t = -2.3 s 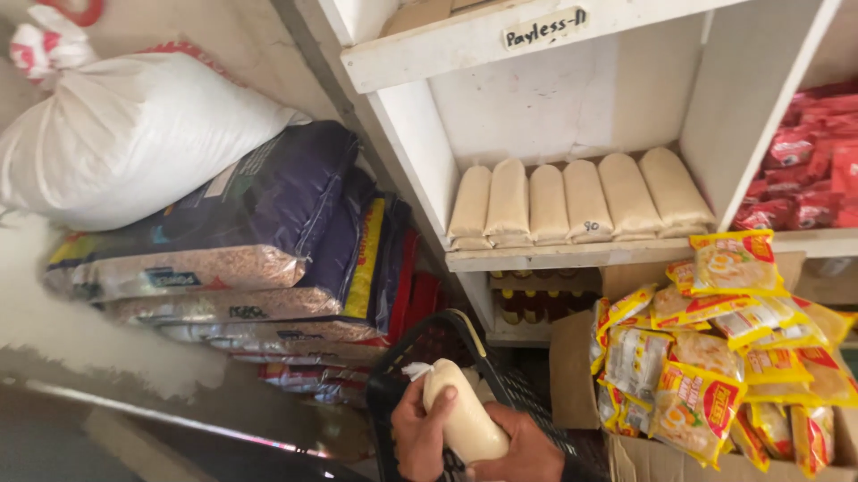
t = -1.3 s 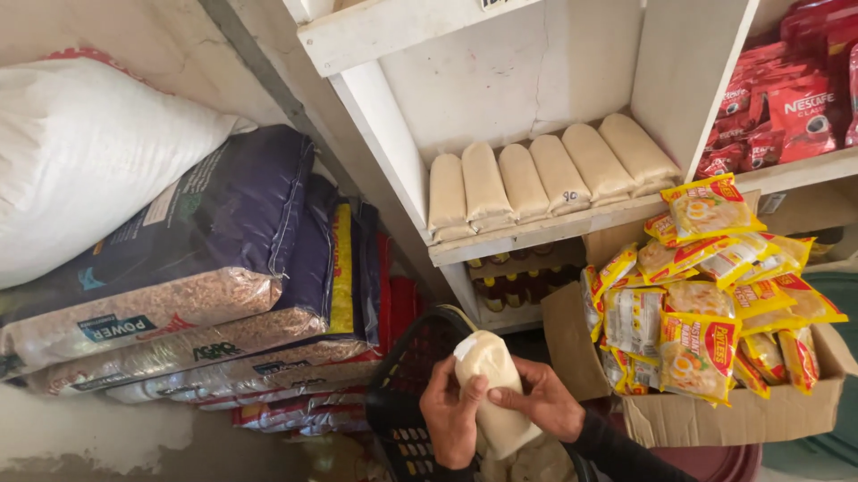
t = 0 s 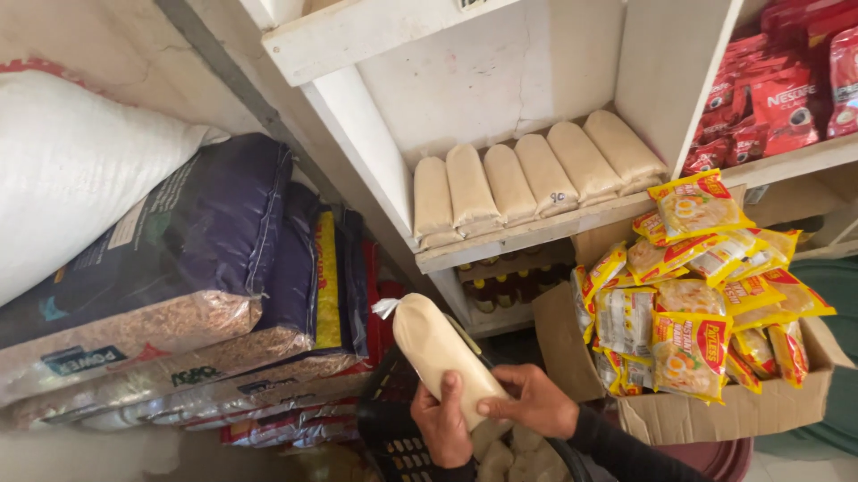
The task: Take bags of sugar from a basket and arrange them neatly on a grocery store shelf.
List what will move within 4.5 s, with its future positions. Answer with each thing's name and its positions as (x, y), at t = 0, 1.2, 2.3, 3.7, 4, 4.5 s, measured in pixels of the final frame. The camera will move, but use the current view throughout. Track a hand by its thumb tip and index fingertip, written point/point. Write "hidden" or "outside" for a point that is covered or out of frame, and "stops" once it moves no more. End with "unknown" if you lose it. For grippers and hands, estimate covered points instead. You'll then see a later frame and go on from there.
bag of light brown sugar: (446, 360) (521, 168) (504, 187) (502, 188) (502, 189) (503, 181)
left hand: (449, 373)/(456, 362) (522, 197)/(504, 175) (483, 198)/(483, 179) (503, 218)/(496, 192) (502, 216)/(495, 193) (464, 192)/(449, 171)
right hand: (483, 407)/(478, 387) (528, 151)/(517, 164) (509, 168)/(517, 163) (488, 171)/(493, 149) (484, 173)/(491, 149) (473, 179)/(480, 149)

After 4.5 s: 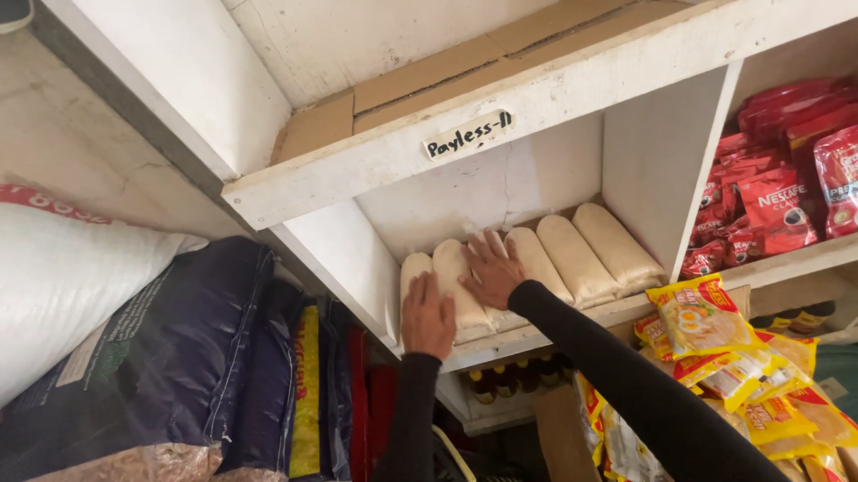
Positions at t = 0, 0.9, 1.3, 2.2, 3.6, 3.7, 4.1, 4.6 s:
left hand: (451, 297)/(434, 273) (440, 271)/(421, 261) (452, 275)/(439, 258) (447, 284)/(428, 260) unknown
right hand: (461, 278)/(468, 244) (458, 284)/(461, 256) (468, 274)/(466, 252) (467, 294)/(466, 262) outside outside outside outside

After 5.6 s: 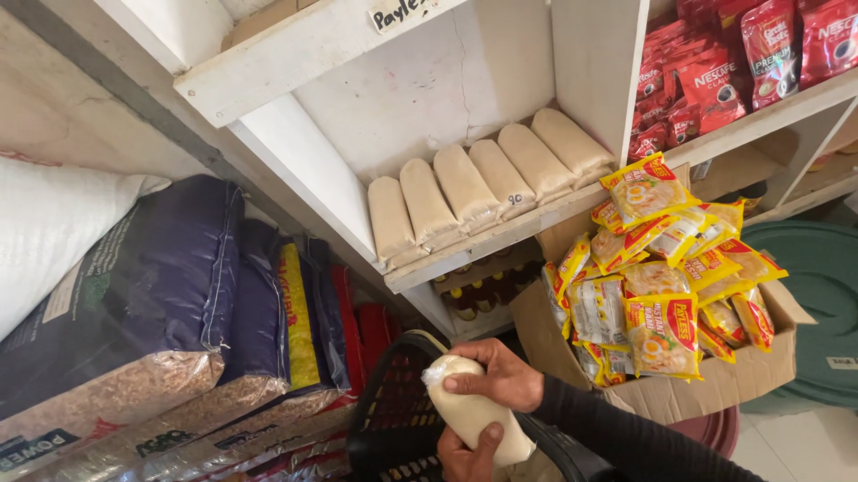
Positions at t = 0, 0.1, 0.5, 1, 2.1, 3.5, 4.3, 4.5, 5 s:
bag of light brown sugar: (479, 410) (477, 408) (455, 384) (509, 376) (515, 296) (515, 273) (512, 154) (500, 164) (496, 172)
left hand: (493, 424)/(483, 401) (484, 426)/(471, 387) (465, 392)/(453, 370) (483, 348)/(468, 327) (543, 358)/(524, 334) (479, 213)/(473, 204) (491, 110)/(486, 120) (479, 123)/(472, 136) (478, 132)/(465, 135)
right hand: (450, 387)/(441, 382) (450, 393)/(445, 387) (478, 425)/(453, 355) (508, 400)/(488, 360) (530, 342)/(511, 310) (521, 321)/(509, 301) (522, 200)/(524, 200) (514, 202)/(517, 209) (521, 207)/(530, 199)

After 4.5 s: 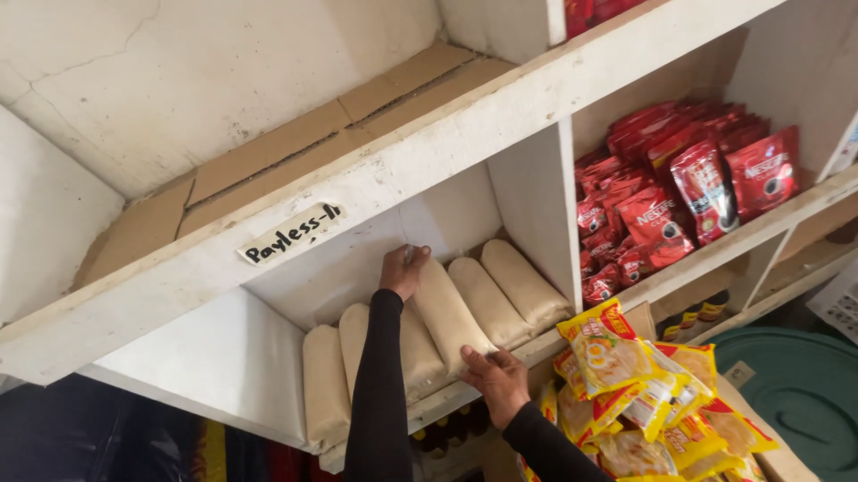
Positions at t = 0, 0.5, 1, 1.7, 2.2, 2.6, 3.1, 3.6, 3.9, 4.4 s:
left hand: (429, 249)/(423, 261) (429, 257)/(415, 258) (454, 367)/(436, 336) (436, 377)/(425, 338) (441, 383)/(418, 340) (455, 377)/(423, 334) (440, 427)/(406, 385) unknown
right hand: (470, 348)/(475, 353) (478, 353)/(490, 337) (473, 356)/(462, 312) (441, 344)/(435, 309) (430, 322)/(423, 296) (421, 307)/(418, 286) (461, 275)/(454, 263) (495, 350)/(487, 319) outside outside

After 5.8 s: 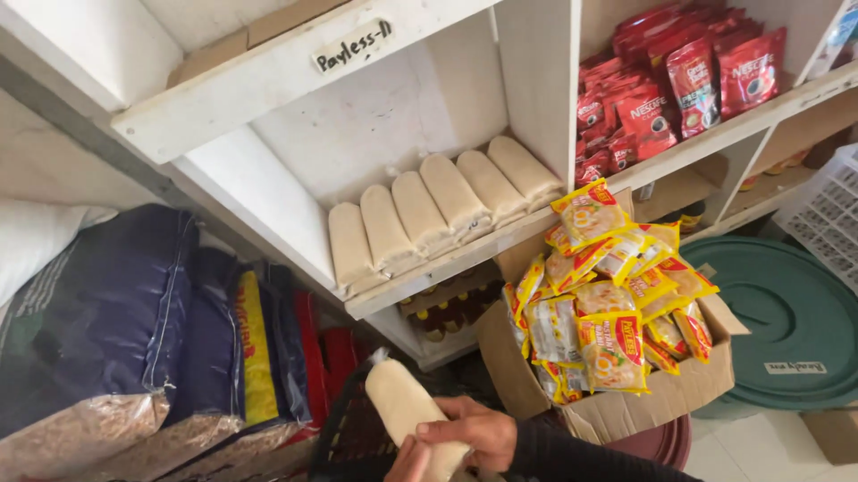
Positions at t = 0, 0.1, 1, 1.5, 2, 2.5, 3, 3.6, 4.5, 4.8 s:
bag of light brown sugar: (416, 420) (427, 410) (464, 394) (476, 389) (466, 355) (483, 322) (494, 316) (523, 199) (499, 180) (501, 186)
left hand: (382, 438)/(354, 418) (381, 434)/(353, 414) (447, 372)/(431, 344) (456, 363)/(436, 338) (416, 316)/(405, 307) (448, 299)/(430, 278) (438, 271)/(425, 256) (480, 143)/(476, 151) (486, 142)/(473, 156) (480, 152)/(467, 160)
right hand: (424, 427)/(403, 424) (435, 432)/(411, 413) (462, 421)/(444, 384) (464, 407)/(447, 374) (494, 402)/(476, 372) (502, 366)/(493, 337) (514, 358)/(497, 335) (530, 247)/(524, 246) (517, 209)/(522, 211) (520, 210)/(522, 214)

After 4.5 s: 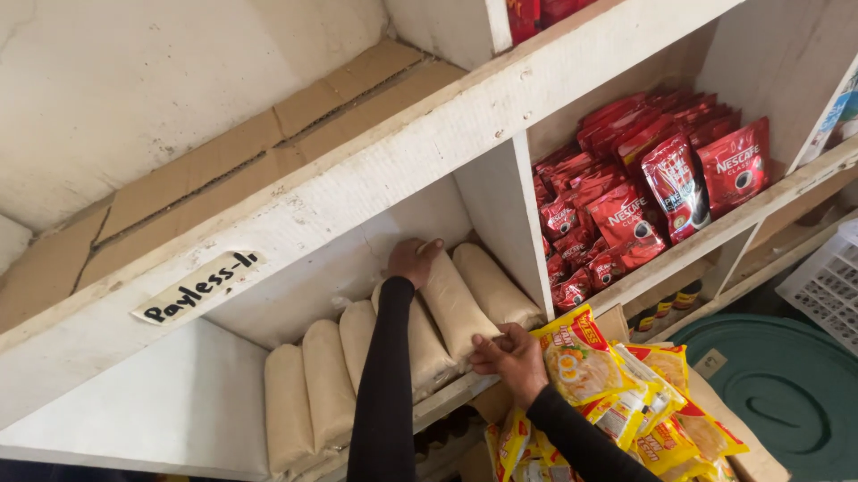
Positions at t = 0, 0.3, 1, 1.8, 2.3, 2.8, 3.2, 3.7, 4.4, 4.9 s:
bag of light brown sugar: (454, 304) (457, 313) (454, 321) (441, 315) (438, 316) stops
left hand: (441, 241)/(429, 252) (435, 253)/(422, 258) (459, 269)/(425, 252) (452, 364)/(424, 319) (460, 369)/(426, 322) (476, 389)/(446, 341) (450, 395)/(406, 359) (420, 387)/(365, 363) outside/(307, 455) outside
right hand: (480, 336)/(487, 329) (483, 336)/(487, 335) (486, 325)/(484, 330) (469, 368)/(435, 318) (461, 357)/(434, 306) (389, 308)/(398, 275) (378, 316)/(382, 280) (349, 339)/(348, 304) (378, 310)/(387, 261) outside

